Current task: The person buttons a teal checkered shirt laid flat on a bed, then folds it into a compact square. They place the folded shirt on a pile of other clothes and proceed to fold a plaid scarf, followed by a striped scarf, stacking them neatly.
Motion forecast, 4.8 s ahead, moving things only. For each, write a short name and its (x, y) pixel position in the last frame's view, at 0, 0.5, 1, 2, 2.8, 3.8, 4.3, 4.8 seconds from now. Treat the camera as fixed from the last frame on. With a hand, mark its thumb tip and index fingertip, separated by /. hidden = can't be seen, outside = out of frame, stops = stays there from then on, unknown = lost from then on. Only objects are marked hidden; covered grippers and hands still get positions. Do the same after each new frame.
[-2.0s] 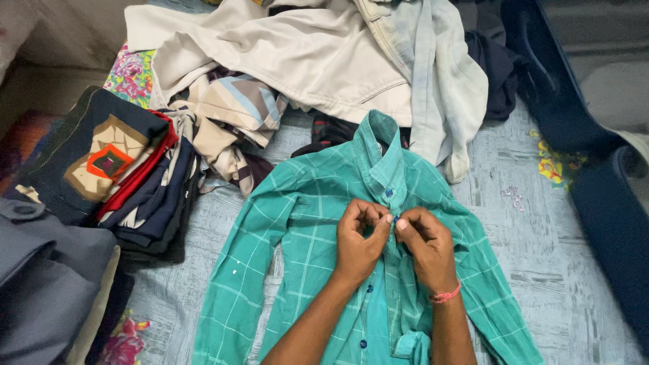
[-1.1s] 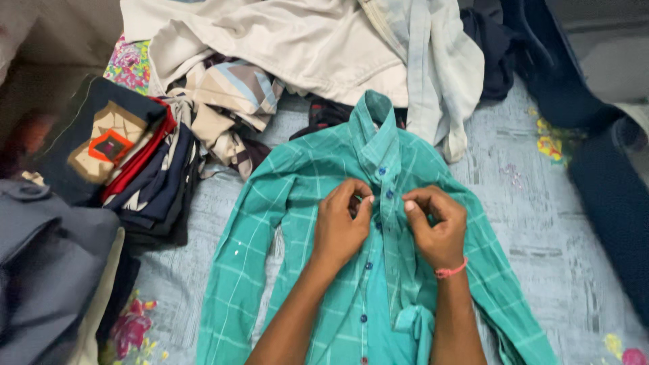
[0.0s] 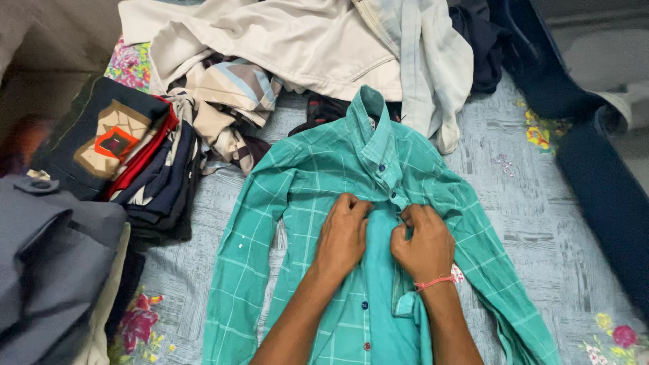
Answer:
left hand: (366, 221)/(369, 206) (374, 217)/(375, 211) (381, 217)/(379, 216) (383, 217)/(380, 220) (389, 223)/(382, 227) (391, 229)/(382, 224) (382, 222)/(384, 222) (386, 226)/(385, 221)
right hand: (404, 226)/(404, 218) (392, 227)/(394, 227) (395, 225)/(397, 219) stops

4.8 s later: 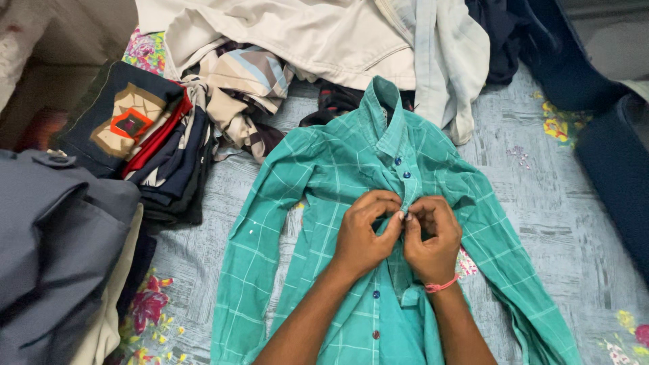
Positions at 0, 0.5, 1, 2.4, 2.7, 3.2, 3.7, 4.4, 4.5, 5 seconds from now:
teal checkered shirt: (387, 229) (386, 232) (382, 231) (379, 261) (377, 260) (378, 261) (381, 258) (374, 250) stops
left hand: (399, 215)/(398, 210) (396, 212)/(393, 212) (391, 209)/(391, 209) (354, 264)/(364, 244) (354, 264)/(361, 246) (357, 282)/(376, 262) (373, 280)/(374, 266) (377, 280)/(378, 266) (377, 278)/(376, 268) (379, 280)/(375, 270)
right hand: (410, 213)/(414, 210) (403, 213)/(405, 216) (399, 214)/(403, 213) (413, 278)/(417, 275) (419, 291)/(424, 276) (404, 283)/(406, 277) (416, 274)/(416, 262) (388, 263)/(389, 255) (395, 260)/(398, 251) (392, 270)/(392, 260)

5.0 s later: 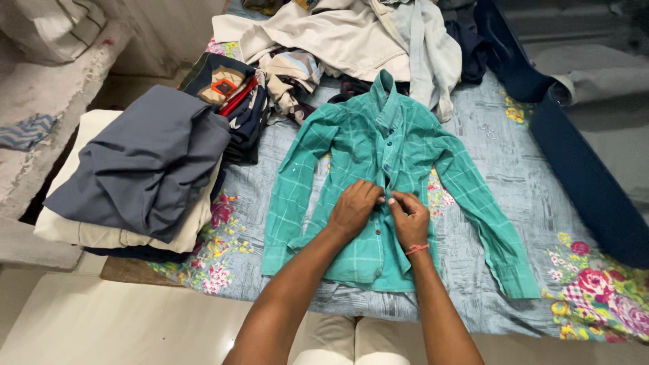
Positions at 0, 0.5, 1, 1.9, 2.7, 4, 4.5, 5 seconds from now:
teal checkered shirt: (379, 185) (379, 184) (381, 184) (378, 186) (380, 184) (381, 189) (379, 197) (373, 196)
left hand: (383, 200)/(379, 194) (380, 200)/(380, 191) (380, 200)/(380, 192) (376, 197)/(376, 193) (373, 195)/(373, 192) (373, 246)/(376, 234) (360, 275)/(364, 265) (367, 241)/(362, 233)
right hand: (392, 201)/(391, 195) (388, 203)/(389, 194) (387, 203)/(387, 194) (379, 202)/(384, 197) (380, 200)/(383, 199) (393, 244)/(398, 232) (402, 252)/(410, 251) (389, 236)/(400, 245)

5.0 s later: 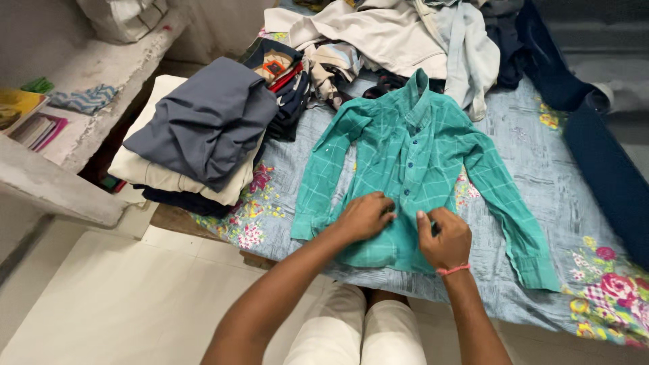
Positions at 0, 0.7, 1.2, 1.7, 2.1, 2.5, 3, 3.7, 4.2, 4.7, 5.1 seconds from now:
right hand: (418, 212)/(427, 222) (419, 220)/(420, 218) (410, 214)/(412, 214) (404, 223)/(407, 222) (406, 226)/(407, 217) (405, 229)/(406, 219) (407, 224)/(406, 216) (411, 221)/(405, 214) (398, 227)/(405, 222) (400, 223)/(403, 224) (408, 221)/(411, 222)

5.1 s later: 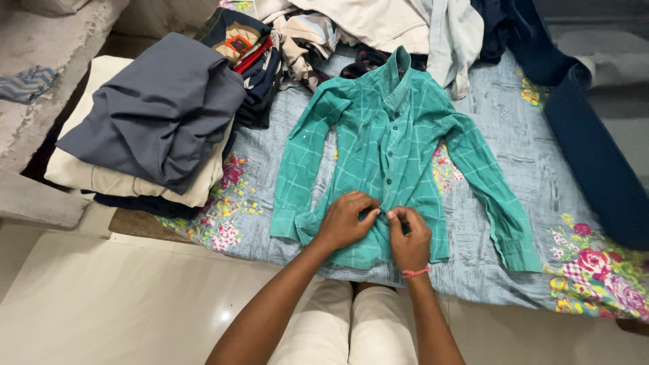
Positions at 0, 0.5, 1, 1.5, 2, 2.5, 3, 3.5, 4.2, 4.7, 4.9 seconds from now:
teal checkered shirt: (385, 162) (389, 171) (393, 173) (391, 171) stops
left hand: (377, 212)/(377, 207) (360, 261)/(365, 239) (356, 273)/(363, 259) (372, 266)/(381, 246) (387, 251)/(386, 242) (401, 251)/(400, 244) (393, 246)/(390, 241) (391, 245)/(389, 240) (393, 247)/(392, 241) (391, 246)/(391, 239) (388, 244)/(389, 226)
right hand: (391, 214)/(394, 214) (418, 268)/(431, 242) (455, 256)/(461, 256) (430, 272)/(432, 267) (447, 258)/(449, 242) (413, 248)/(425, 244) (402, 247)/(404, 239) (398, 247)/(402, 240) (398, 251)/(398, 237) stops

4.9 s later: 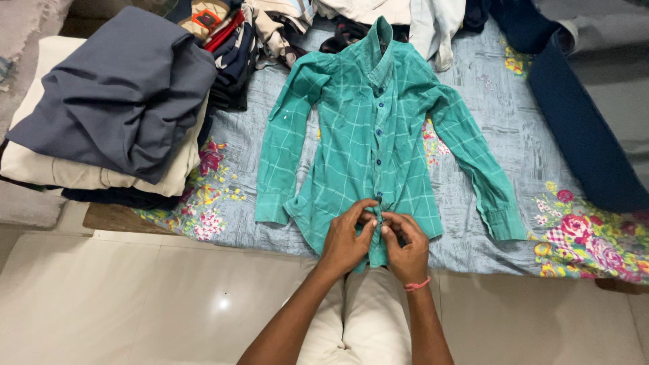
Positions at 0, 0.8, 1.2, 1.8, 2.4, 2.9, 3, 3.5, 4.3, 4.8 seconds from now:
left hand: (375, 222)/(375, 203) (373, 226)/(373, 207) (373, 224)/(373, 207) (373, 223)/(372, 212) (373, 223)/(376, 207) (370, 226)/(368, 218) (372, 226)/(368, 218) (375, 224)/(371, 216) stops
right hand: (384, 227)/(384, 215) (383, 228)/(385, 226) (379, 227)/(382, 227) (383, 227)/(385, 228) (381, 230)/(385, 225) (381, 228)/(384, 231) (381, 229)/(382, 231) (384, 226)/(384, 226) stops

